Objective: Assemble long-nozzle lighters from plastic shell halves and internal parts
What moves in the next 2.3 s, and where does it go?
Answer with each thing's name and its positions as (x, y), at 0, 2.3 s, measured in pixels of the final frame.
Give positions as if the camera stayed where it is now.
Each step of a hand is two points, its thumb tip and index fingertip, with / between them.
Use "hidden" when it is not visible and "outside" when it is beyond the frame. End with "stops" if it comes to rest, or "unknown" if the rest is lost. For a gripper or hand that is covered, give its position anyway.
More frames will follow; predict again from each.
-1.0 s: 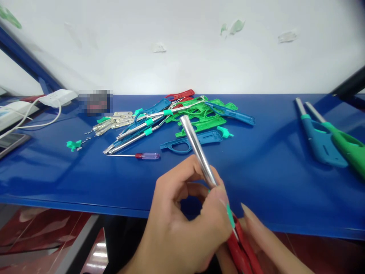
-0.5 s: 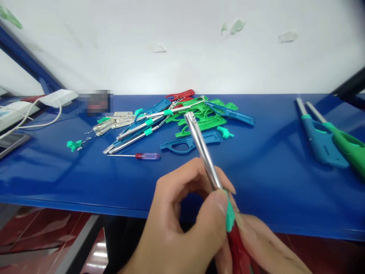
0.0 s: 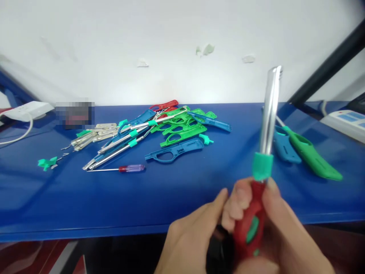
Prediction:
red long-nozzle lighter: (257, 194) (208, 164)
left hand: (257, 256)/(231, 193) (196, 209)/(195, 189)
right hand: (265, 183)/(242, 199) (206, 157)/(195, 172)

